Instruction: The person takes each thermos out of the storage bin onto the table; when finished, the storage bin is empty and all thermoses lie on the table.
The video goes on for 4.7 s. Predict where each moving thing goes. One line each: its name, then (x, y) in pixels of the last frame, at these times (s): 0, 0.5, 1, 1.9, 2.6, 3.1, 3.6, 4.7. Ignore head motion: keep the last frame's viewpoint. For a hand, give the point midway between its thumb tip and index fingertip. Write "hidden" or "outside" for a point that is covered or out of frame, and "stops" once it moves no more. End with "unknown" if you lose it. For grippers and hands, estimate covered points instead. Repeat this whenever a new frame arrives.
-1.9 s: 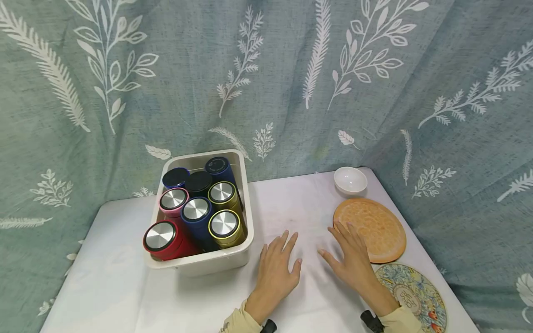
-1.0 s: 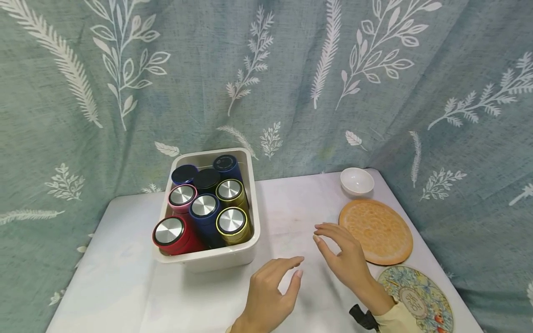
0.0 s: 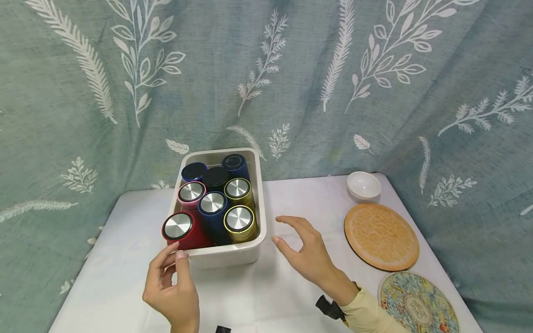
left hand: (168, 248) (144, 244) (155, 239) stops
right hand: (265, 228) (256, 224) (245, 223) (233, 222) (228, 221) stops

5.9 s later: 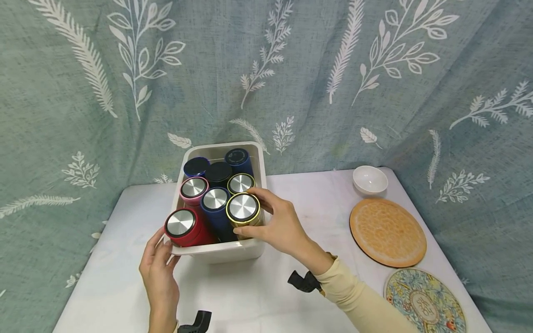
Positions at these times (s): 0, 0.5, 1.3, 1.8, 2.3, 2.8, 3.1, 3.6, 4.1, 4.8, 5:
gold thermos: (245, 214) (247, 211) (257, 201) (271, 194) (290, 180) (300, 178) (305, 179) (313, 183) (319, 182) (323, 179) (323, 178)
right hand: (230, 212) (232, 206) (249, 191) (263, 183) (285, 169) (293, 165) (299, 164) (310, 162) (316, 161) (320, 160) (320, 159)

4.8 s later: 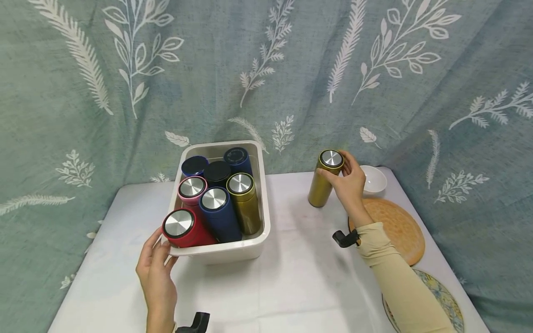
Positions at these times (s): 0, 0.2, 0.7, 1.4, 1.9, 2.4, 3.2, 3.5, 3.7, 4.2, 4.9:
right hand: (320, 160) (320, 159) (323, 157) (324, 155) (324, 153) (324, 153) (299, 151) (283, 158) (273, 166) (252, 181) (235, 184)

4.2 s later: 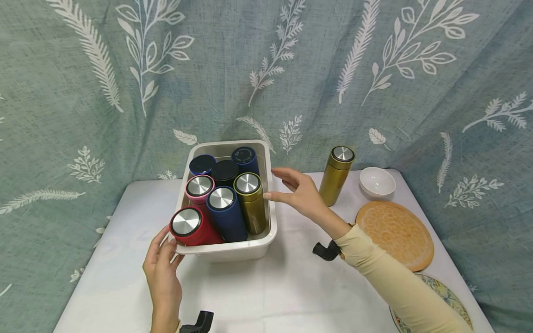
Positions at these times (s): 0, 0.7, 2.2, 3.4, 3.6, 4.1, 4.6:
gold thermos: (252, 202) (252, 202) (251, 203) (253, 202) (253, 202) (254, 198) (256, 187)
right hand: (260, 181) (242, 184) (235, 186) (237, 189) (237, 189) (240, 181) (244, 168)

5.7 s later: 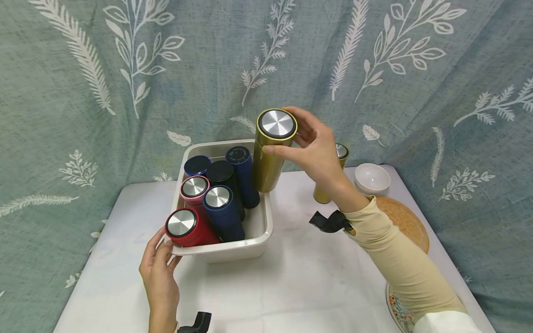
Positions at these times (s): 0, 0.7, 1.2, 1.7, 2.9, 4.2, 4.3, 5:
gold thermos: (272, 151) (296, 151) (300, 162) (298, 171) (302, 176) stops
right hand: (266, 129) (288, 132) (290, 144) (287, 150) (292, 156) (293, 154) (293, 153) (288, 153)

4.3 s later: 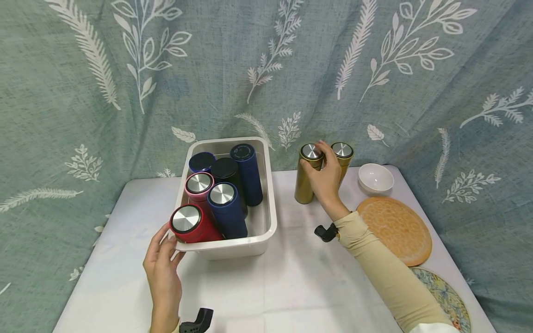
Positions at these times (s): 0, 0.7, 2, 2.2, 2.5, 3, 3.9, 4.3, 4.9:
right hand: (298, 152) (293, 151) (257, 180) (249, 187) (243, 193) (234, 195) (220, 197) (216, 196) (211, 199)

